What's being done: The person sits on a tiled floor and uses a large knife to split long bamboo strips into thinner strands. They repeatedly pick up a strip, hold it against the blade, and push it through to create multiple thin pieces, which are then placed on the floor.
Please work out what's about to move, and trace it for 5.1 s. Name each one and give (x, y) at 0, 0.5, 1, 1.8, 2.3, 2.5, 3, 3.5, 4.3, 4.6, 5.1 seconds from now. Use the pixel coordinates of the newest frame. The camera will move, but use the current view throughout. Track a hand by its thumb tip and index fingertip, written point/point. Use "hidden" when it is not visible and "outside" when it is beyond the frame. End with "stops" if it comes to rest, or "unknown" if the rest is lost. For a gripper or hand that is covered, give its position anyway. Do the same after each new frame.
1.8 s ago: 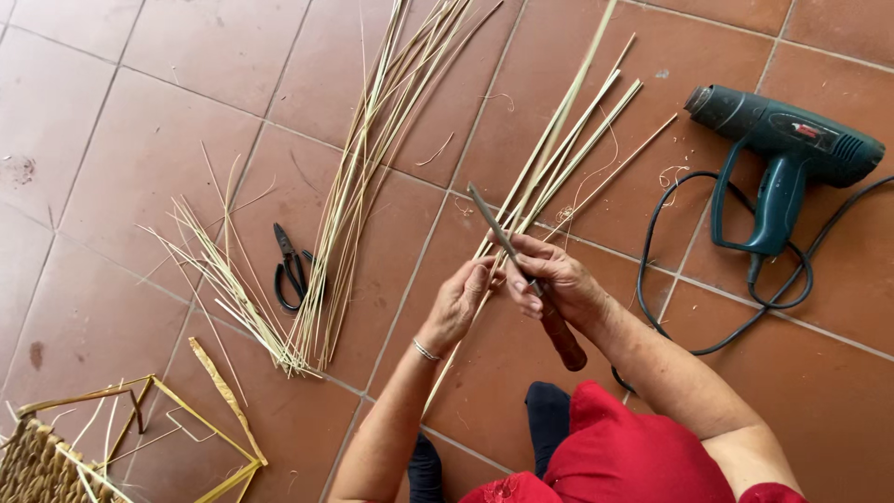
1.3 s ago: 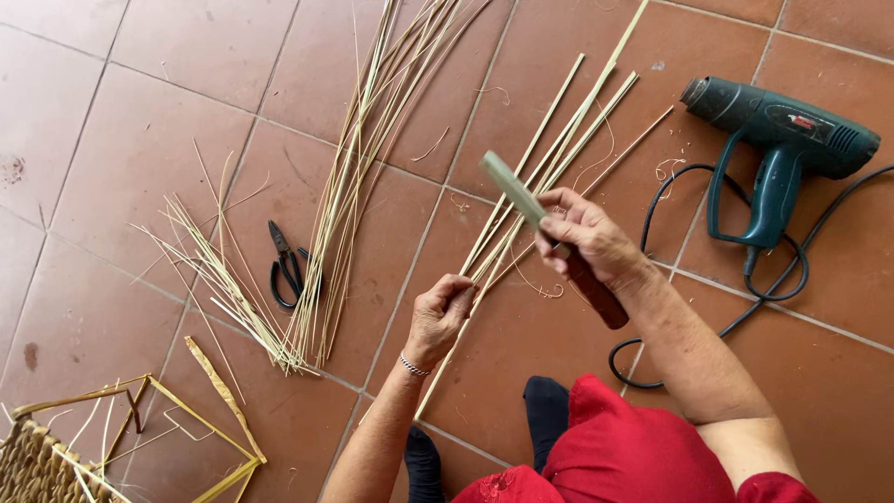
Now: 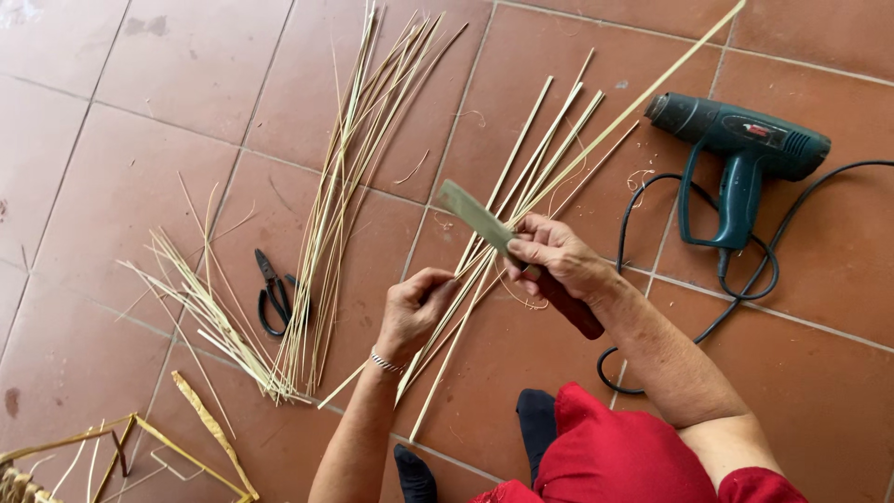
large knife with wooden handle: (521, 260) (572, 218) (608, 194) (575, 228) (573, 247) (572, 250) (543, 276) (537, 295) (537, 305) (535, 307) (531, 311)
long bamboo strip: (531, 204) (480, 248) (424, 276) (217, 221) (289, 274) (315, 271) (330, 313) stops
left hand: (456, 284)/(459, 281) (380, 333)/(385, 327) (321, 349)/(327, 342) (261, 229)/(265, 230) (315, 259)/(323, 253) (334, 266)/(347, 257) (479, 237)/(470, 216) (487, 262)/(487, 256) (488, 269)/(490, 264) stops
right hand: (512, 243)/(509, 242) (566, 197)/(560, 197) (606, 170)/(593, 169) (557, 203)/(548, 170) (590, 214)/(550, 186) (587, 217)/(542, 196) (561, 239)/(518, 230) (552, 270)/(501, 249) (554, 284)/(506, 263) (554, 289)/(506, 268) (547, 291)/(502, 272)

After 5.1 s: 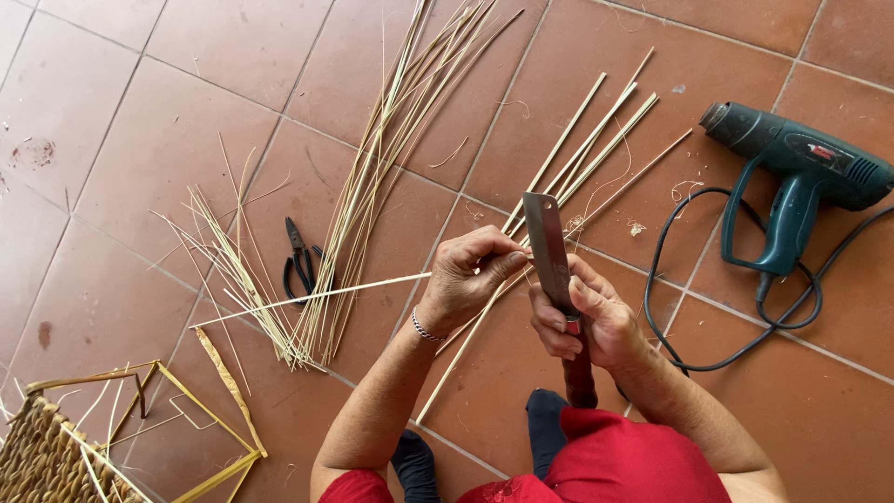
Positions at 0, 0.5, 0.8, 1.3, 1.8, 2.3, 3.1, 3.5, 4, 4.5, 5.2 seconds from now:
large knife with wooden handle: (564, 302) (566, 290) (575, 290) (543, 299) (559, 296) (600, 267) (580, 284) (578, 278) (542, 289) (547, 279) (552, 273)
long bamboo strip: (366, 285) (360, 269) (370, 274) (379, 277) (407, 270) (475, 252) (543, 259) (564, 249) (590, 243) (606, 216) (644, 180)
left hand: (527, 260)/(527, 256) (519, 262)/(519, 242) (505, 266)/(500, 265) (521, 276)/(517, 272) (511, 273)/(507, 267) (481, 260)/(481, 255) (489, 272)/(488, 272) (493, 266)/(493, 260) (505, 271)/(506, 271) (483, 277)/(486, 280) (477, 280)/(479, 288)
right hand: (584, 283)/(537, 260) (587, 261)/(541, 242) (601, 270)/(520, 258) (570, 281)/(515, 262) (580, 275)/(512, 261) (638, 252)/(560, 228) (604, 259)/(533, 249) (601, 251)/(550, 244) (558, 259)/(508, 262) (561, 244)/(510, 258) (555, 236)/(511, 252)

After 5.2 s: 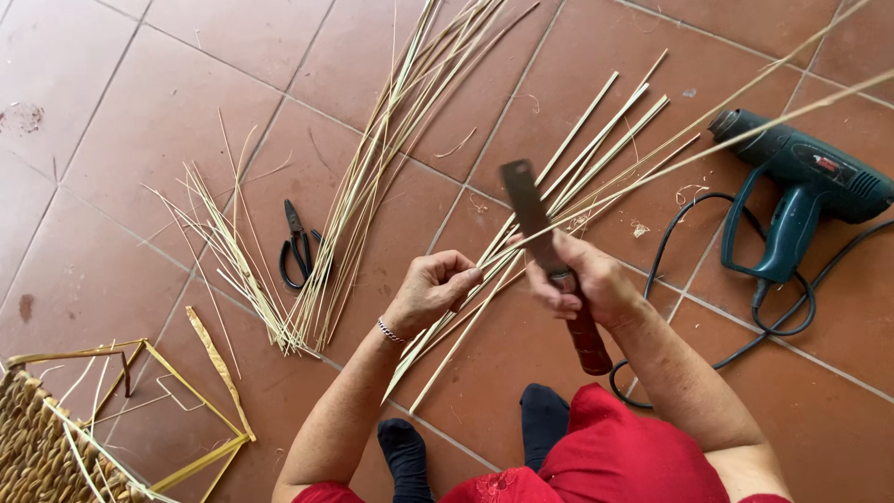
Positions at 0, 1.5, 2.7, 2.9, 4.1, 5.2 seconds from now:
large knife with wooden handle: (556, 268) (550, 261) (521, 316) (516, 339) (558, 235) (591, 241)
long bamboo strip: (650, 179) (605, 162) (549, 169) (558, 159) (466, 194) (319, 257)
thin bamboo strand: hidden hidden (544, 161) (547, 151) (498, 171) (498, 171)
left hand: (477, 272)/(479, 280) (471, 276)/(475, 280) (515, 236)/(514, 235) (526, 223)/(525, 221) (367, 277)/(375, 275) (471, 223)/(462, 230)
right hand: (561, 231)/(515, 246) (553, 222)/(524, 236) (501, 277)/(486, 292) (487, 298)/(480, 320) (563, 201)/(528, 202) (611, 213)/(570, 203)

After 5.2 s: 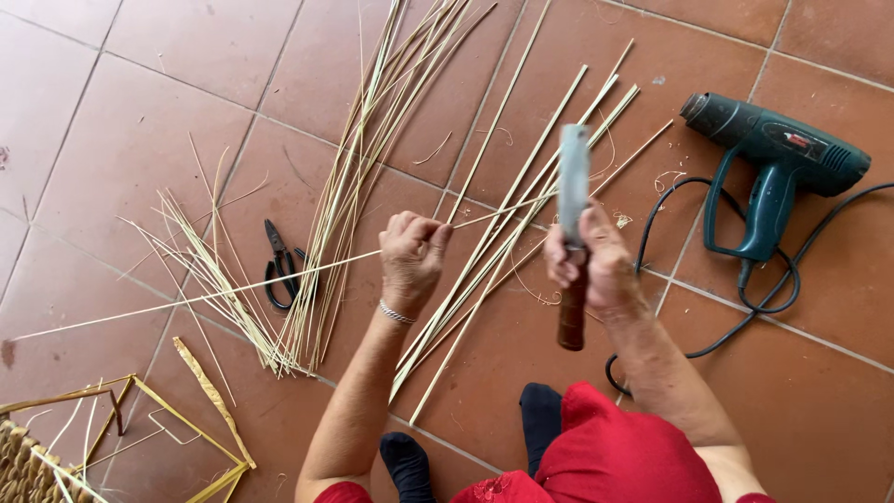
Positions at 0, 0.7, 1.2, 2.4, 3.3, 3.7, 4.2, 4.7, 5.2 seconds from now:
large knife with wooden handle: (573, 238) (558, 271) (554, 293) (552, 300) (547, 300) (544, 300) (549, 292) (546, 291) (542, 294)
long bamboo strip: (300, 272) (346, 284) (346, 286) (340, 286) (338, 292) (338, 288) (340, 295) (345, 304) (349, 315)
left hand: (453, 227)/(444, 234) (503, 236)/(496, 235) (510, 256)/(510, 253) (509, 264)/(506, 262) (511, 265)/(507, 262) (512, 268)/(505, 263) (497, 264)/(489, 264) (501, 262)/(493, 268) (504, 264)/(498, 270)
right hand: (590, 209)/(549, 201) (574, 244)/(533, 222) (574, 270)/(522, 251) (573, 275)/(518, 260) (567, 281)/(518, 265) (563, 277)/(518, 268) (571, 265)/(519, 258) (566, 257)/(509, 259) (559, 261)/(511, 265)

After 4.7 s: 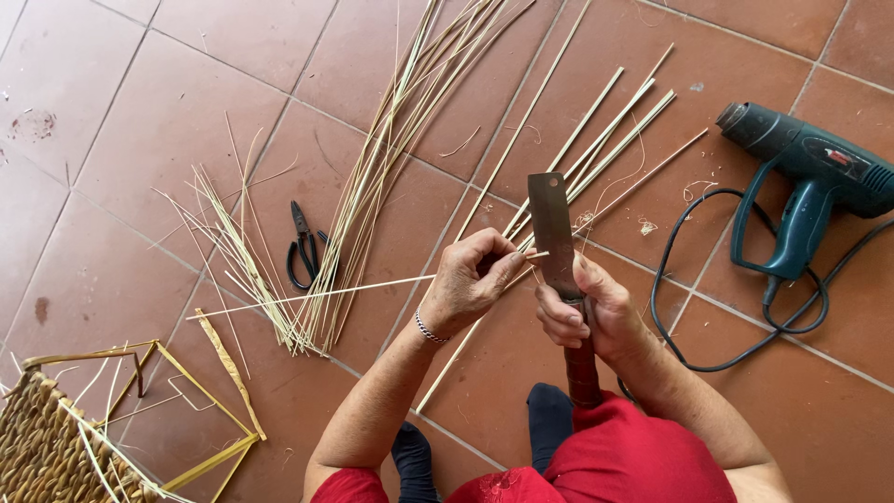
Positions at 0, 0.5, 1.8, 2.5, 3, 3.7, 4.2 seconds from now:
large knife with wooden handle: (566, 289) (561, 292) (554, 279) (593, 250) (569, 292) (593, 310) (614, 327)
long bamboo strip: (366, 288) (369, 299) (369, 315) (381, 299) (413, 303) (440, 398) (441, 348)
left hand: (522, 257)/(514, 263) (526, 260)/(519, 265) (502, 267)/(504, 271) (461, 276)/(462, 281) (490, 285)/(497, 273) (483, 433)/(469, 415) (507, 372)/(497, 355)
right hand: (589, 257)/(531, 255) (582, 259)/(532, 260) (569, 245)/(539, 258) (616, 218)/(570, 221) (586, 271)/(536, 273) (605, 461)/(527, 450) (653, 322)/(571, 317)

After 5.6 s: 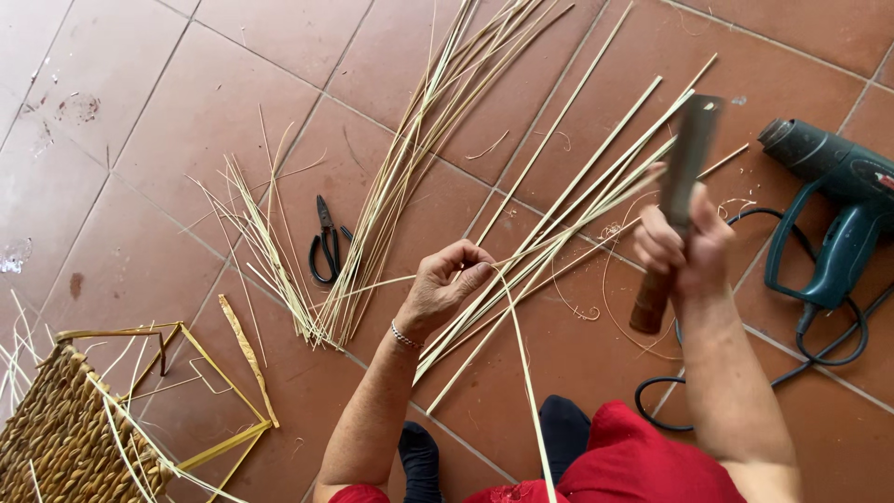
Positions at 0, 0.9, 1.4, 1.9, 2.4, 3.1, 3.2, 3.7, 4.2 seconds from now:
large knife with wooden handle: (675, 212) (579, 253) (579, 225) (533, 242) (541, 235) (545, 244) (547, 241) (545, 418) (573, 419)
long bamboo strip: (489, 264) (500, 261) (485, 249) (495, 213) (483, 232) (541, 178) (552, 188) (572, 372) (582, 401)
left hand: (492, 268)/(495, 266) (499, 264)/(501, 262) (480, 252)/(481, 249) (489, 215)/(485, 219) (483, 237)/(483, 234) (496, 214)/(496, 211) (499, 214)/(501, 211) (499, 433)/(483, 414) (471, 378)/(464, 359)
right hand: (710, 184)/(653, 179) (582, 213)/(538, 226) (581, 182)/(542, 195) (521, 207)/(499, 218) (530, 198)/(506, 214) (544, 202)/(511, 216) (549, 204)/(515, 216) (577, 407)/(533, 419) (621, 405)/(557, 418)

